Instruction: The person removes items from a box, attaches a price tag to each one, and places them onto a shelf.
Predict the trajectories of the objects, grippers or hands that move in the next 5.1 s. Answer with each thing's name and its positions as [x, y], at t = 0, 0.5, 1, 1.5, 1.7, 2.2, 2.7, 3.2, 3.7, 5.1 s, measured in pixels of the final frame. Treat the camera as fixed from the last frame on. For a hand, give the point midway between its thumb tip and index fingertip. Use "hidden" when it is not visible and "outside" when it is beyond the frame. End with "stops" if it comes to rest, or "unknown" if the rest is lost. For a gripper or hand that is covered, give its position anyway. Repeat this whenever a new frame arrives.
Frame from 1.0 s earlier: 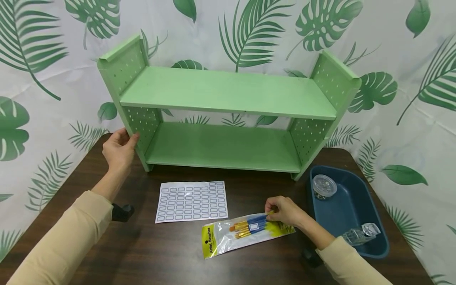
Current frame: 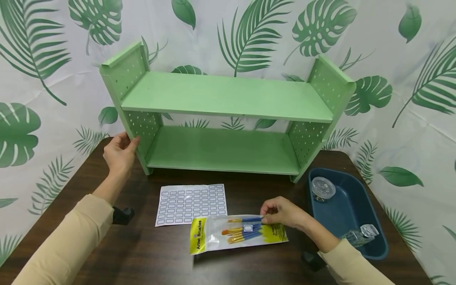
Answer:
yellow and clear pack of paintbrushes: [239, 233] [227, 210] [204, 130] [183, 99] [184, 97] [183, 99] [181, 98] [182, 94] [181, 94] [187, 94]
right hand: [264, 220] [259, 192] [245, 119] [219, 87] [216, 85] [210, 85] [208, 87] [208, 83] [207, 82] [250, 89]

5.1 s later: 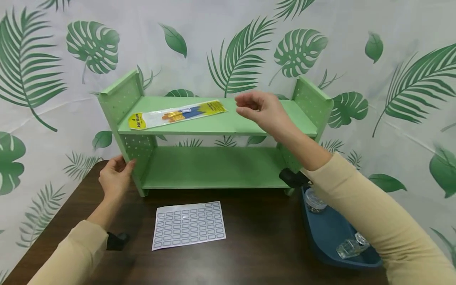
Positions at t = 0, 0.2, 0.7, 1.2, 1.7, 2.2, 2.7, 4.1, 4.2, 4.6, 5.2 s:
left hand: [134, 157] [133, 158] [134, 157] [134, 157] [134, 158] [133, 160] [128, 168] [237, 194] [252, 196] [295, 194] [317, 190]
right hand: [240, 105] [263, 115] [332, 143] [378, 172] [379, 205] [372, 210] [366, 210] stops

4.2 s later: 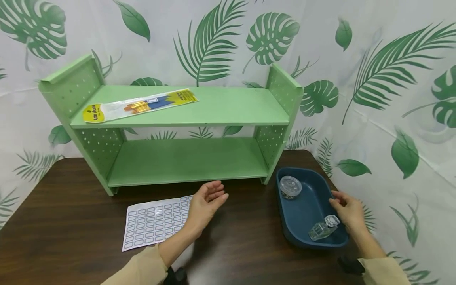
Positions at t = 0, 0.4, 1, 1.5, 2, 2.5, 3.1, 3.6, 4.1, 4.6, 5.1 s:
small round clear jar of pins: [290, 188] [290, 188] [290, 188] [290, 188] [290, 188] [293, 186] [293, 187] [295, 188] [298, 189] [302, 190] [305, 181]
left hand: [226, 189] [270, 185] [291, 179] [296, 179] [296, 180] [296, 180] [296, 182] [297, 185] [299, 187] [302, 188] [305, 179]

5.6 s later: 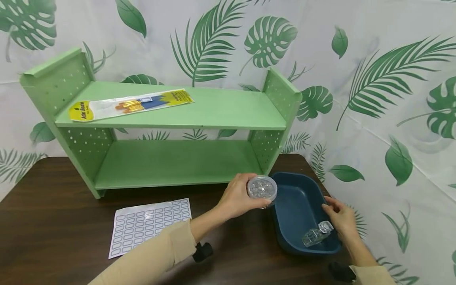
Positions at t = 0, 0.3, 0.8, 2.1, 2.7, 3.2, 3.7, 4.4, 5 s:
small round clear jar of pins: [261, 191] [236, 200] [223, 225] [211, 245] [209, 251] stops
left hand: [266, 188] [240, 199] [226, 223] [216, 244] [213, 250] [212, 250] [178, 225] [119, 217] [122, 218]
right hand: [326, 202] [326, 202] [326, 201] [326, 201] [326, 201] [326, 201] [326, 201] [349, 193] [255, 190]

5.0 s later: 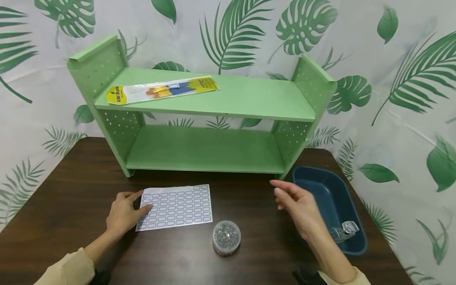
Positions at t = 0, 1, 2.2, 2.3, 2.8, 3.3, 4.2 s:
left hand: [149, 198] [148, 200] [152, 201] [152, 201] [153, 198] [154, 191] [154, 190]
right hand: [276, 184] [209, 188] [211, 188] [210, 188] [212, 189] [210, 180] [209, 181]

